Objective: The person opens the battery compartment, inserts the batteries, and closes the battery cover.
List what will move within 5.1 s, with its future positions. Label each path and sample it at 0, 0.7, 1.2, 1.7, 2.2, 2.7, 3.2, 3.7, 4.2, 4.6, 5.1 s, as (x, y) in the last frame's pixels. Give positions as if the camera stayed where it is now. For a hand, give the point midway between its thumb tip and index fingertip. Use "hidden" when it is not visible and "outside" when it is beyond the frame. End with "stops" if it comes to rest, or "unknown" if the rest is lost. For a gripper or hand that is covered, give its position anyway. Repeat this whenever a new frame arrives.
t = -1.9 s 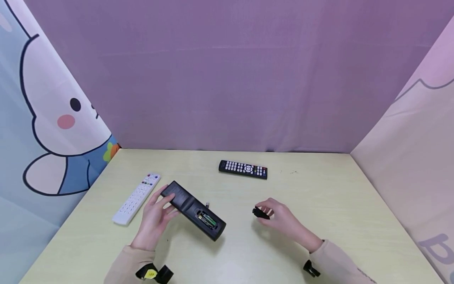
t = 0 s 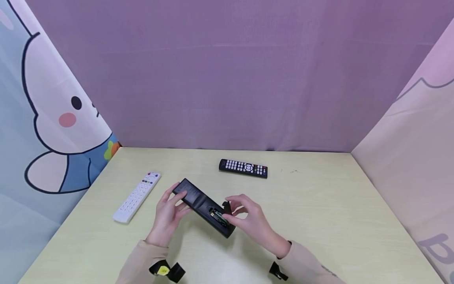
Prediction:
black battery cover: (227, 208) (223, 213) (223, 214) (222, 216) (222, 217) (221, 217) (220, 218) (220, 219) (219, 217) (216, 214) (216, 215)
right hand: (223, 209) (218, 212) (216, 214) (213, 218) (214, 221) (214, 220) (214, 222) (214, 222) (215, 222) stops

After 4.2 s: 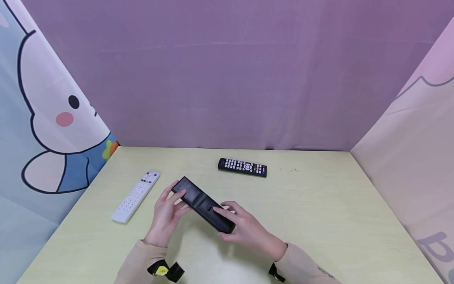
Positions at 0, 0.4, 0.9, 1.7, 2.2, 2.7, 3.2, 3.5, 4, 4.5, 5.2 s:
black remote control: (204, 206) (201, 203) (202, 204) (203, 207) (202, 206) (201, 208) (199, 208) (192, 208) (179, 207) (165, 206) (157, 204)
left hand: (179, 187) (175, 187) (177, 185) (181, 185) (180, 184) (181, 188) (180, 186) (175, 186) (167, 182) (164, 180) (168, 181)
right hand: (214, 222) (217, 223) (217, 224) (219, 223) (218, 224) (215, 225) (217, 226) (229, 224) (251, 219) (264, 218) (273, 218)

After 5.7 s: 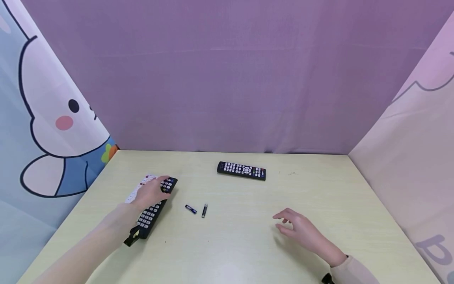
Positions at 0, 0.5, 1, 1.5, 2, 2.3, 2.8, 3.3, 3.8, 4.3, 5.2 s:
left hand: (168, 186) (170, 189) (170, 190) (170, 190) (171, 187) (176, 180) (196, 172) (218, 167) (231, 169) (233, 170) (237, 182)
right hand: (275, 223) (276, 221) (276, 221) (276, 220) (276, 216) (276, 212) (273, 205) stops

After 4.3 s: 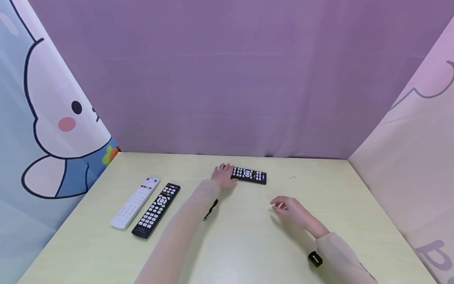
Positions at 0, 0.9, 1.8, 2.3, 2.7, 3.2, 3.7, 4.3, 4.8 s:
black remote control: (244, 174) (246, 182) (243, 174) (241, 166) (239, 168) (236, 172) (233, 173) (237, 175) (235, 178)
left hand: (234, 173) (238, 185) (237, 180) (239, 176) (238, 175) (237, 177) (235, 178) (238, 183) (223, 164)
right hand: (271, 207) (272, 208) (272, 208) (269, 208) (266, 209) (258, 202) (251, 200) (246, 201) (246, 204)

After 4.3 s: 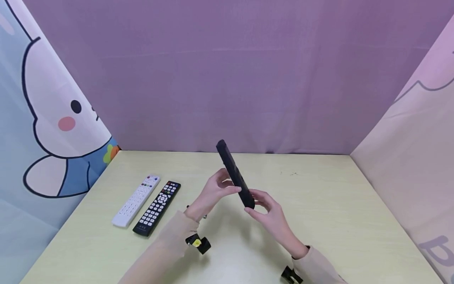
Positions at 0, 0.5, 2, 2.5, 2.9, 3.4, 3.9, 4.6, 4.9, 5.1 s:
black remote control: (236, 174) (234, 177) (228, 188) (228, 194) (230, 198) stops
black battery cover: hidden (243, 193) (241, 202) (240, 210) (241, 215) stops
left hand: (237, 181) (222, 163) (208, 164) (211, 167) (215, 169) (216, 169) (218, 171) (216, 171) (214, 170) (212, 170)
right hand: (245, 199) (246, 202) (242, 214) (238, 214) (234, 216) (232, 220) (233, 221) (234, 221) (236, 219) (238, 218)

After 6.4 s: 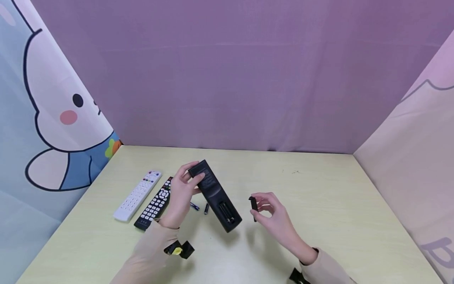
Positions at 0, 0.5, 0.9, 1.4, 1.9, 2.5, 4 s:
black remote control: (215, 196) (202, 198) (190, 201) (181, 206) (176, 208) (176, 210) (172, 211)
black battery cover: (254, 207) (261, 204) (265, 206) (266, 207) (266, 210) (265, 211) hidden
left hand: (199, 169) (185, 171) (173, 175) (163, 180) (160, 182) (159, 183) (155, 183)
right hand: (250, 205) (258, 202) (260, 205) (261, 206) (261, 210) (260, 212) (226, 202)

